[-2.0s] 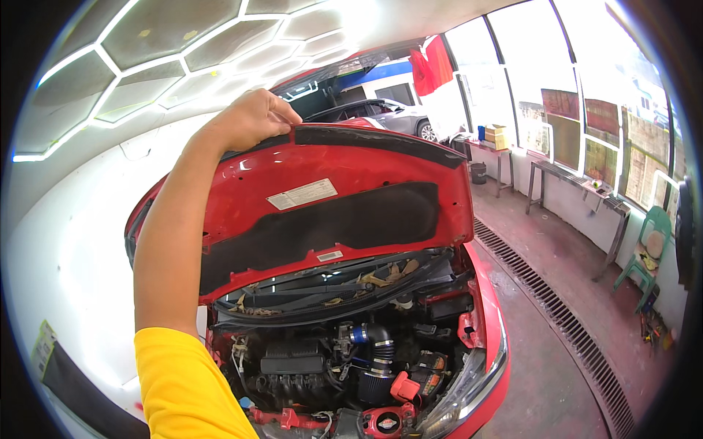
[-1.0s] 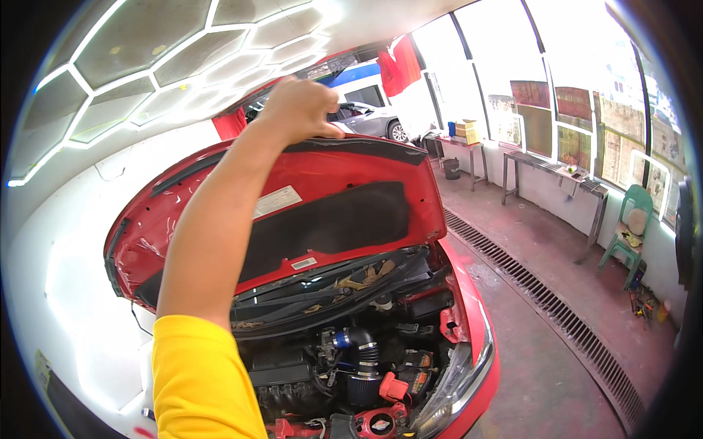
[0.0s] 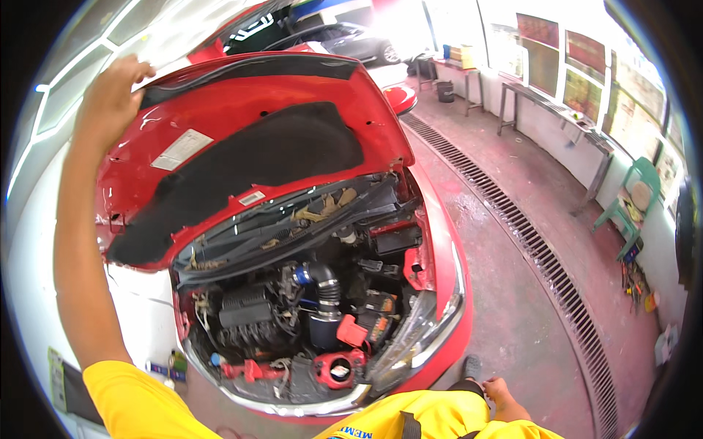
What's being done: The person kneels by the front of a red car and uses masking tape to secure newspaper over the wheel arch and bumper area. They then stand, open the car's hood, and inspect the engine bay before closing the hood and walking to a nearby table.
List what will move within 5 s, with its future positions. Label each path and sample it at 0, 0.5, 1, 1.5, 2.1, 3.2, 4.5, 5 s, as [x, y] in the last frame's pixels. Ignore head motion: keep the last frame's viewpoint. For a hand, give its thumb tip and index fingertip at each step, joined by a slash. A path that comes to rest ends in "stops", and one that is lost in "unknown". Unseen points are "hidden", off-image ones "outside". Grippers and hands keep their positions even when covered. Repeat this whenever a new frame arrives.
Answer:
left hand: [138, 93]/[145, 73] [173, 128]/[162, 94] [230, 94]/[224, 73] [196, 93]/[187, 100] [357, 93]/[340, 81] [390, 123]/[385, 125] [455, 172]/[447, 172] [414, 169]/[399, 176]
right hand: [482, 384]/[484, 386] [532, 342]/[535, 343] [523, 351]/[522, 350] [524, 340]/[524, 338] [522, 342]/[522, 338] [512, 376]/[513, 379] [552, 291]/[553, 292] [541, 287]/[543, 289]

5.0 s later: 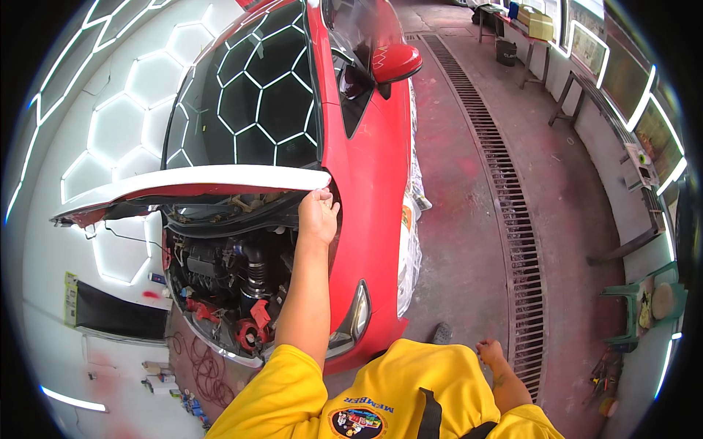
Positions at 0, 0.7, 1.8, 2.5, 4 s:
left hand: [321, 194]/[320, 186] [360, 188]/[346, 177] [294, 251]/[287, 236] [358, 185]/[356, 175] [343, 204]/[341, 186]
right hand: [474, 346]/[476, 347] [499, 375]/[501, 375] [495, 348]/[501, 343] [499, 353]/[502, 353] [495, 373]/[498, 373]

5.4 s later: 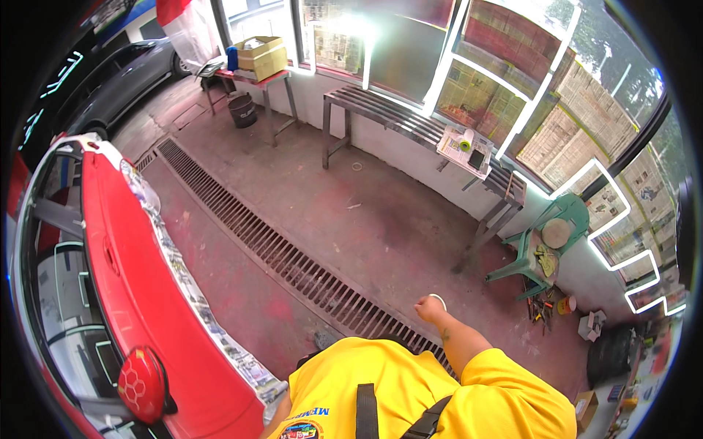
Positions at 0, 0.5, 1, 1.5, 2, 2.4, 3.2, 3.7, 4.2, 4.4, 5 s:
roll of masking tape: [437, 302] [396, 212] [350, 127] [336, 183] [267, 50] [224, 42] [219, 74] [216, 80] [204, 78] stops
left hand: [304, 379]/[312, 383] [232, 217]/[231, 216] [249, 244]/[249, 246] [212, 129]/[212, 131] [209, 118]/[208, 121] [196, 117]/[195, 119] [187, 77]/[187, 77] [206, 69]/[210, 64] [207, 71]/[216, 65] [205, 72]/[214, 66] [205, 71]/[211, 68]
right hand: [411, 308]/[414, 309] [403, 321]/[401, 321] [339, 130]/[337, 133] [318, 184]/[322, 189] [256, 59]/[256, 56] [215, 52]/[213, 48] [211, 76]/[212, 77] [211, 79]/[213, 81] [206, 75]/[209, 75] stops

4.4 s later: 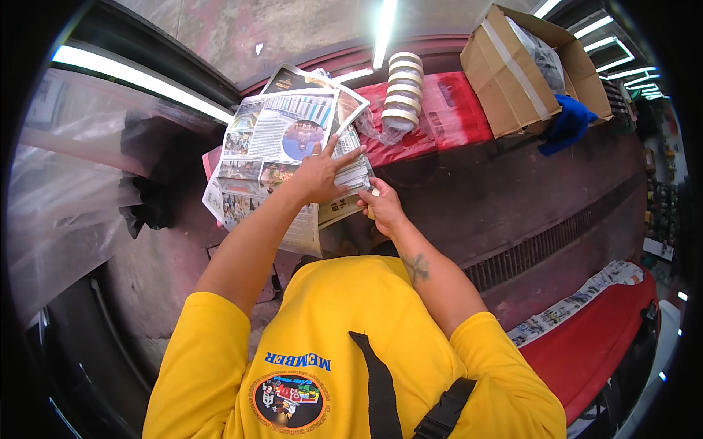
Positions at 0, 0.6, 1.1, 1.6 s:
folded newspaper sheet: [353, 167] [356, 170] [354, 163] [360, 193]
left hand: [346, 191]/[361, 150] [347, 191]/[361, 166] [335, 175]/[353, 161] [340, 165]/[354, 158]
right hand: [358, 191]/[358, 181] [363, 180]/[357, 177] [351, 176]/[349, 180] [384, 221]/[380, 226]

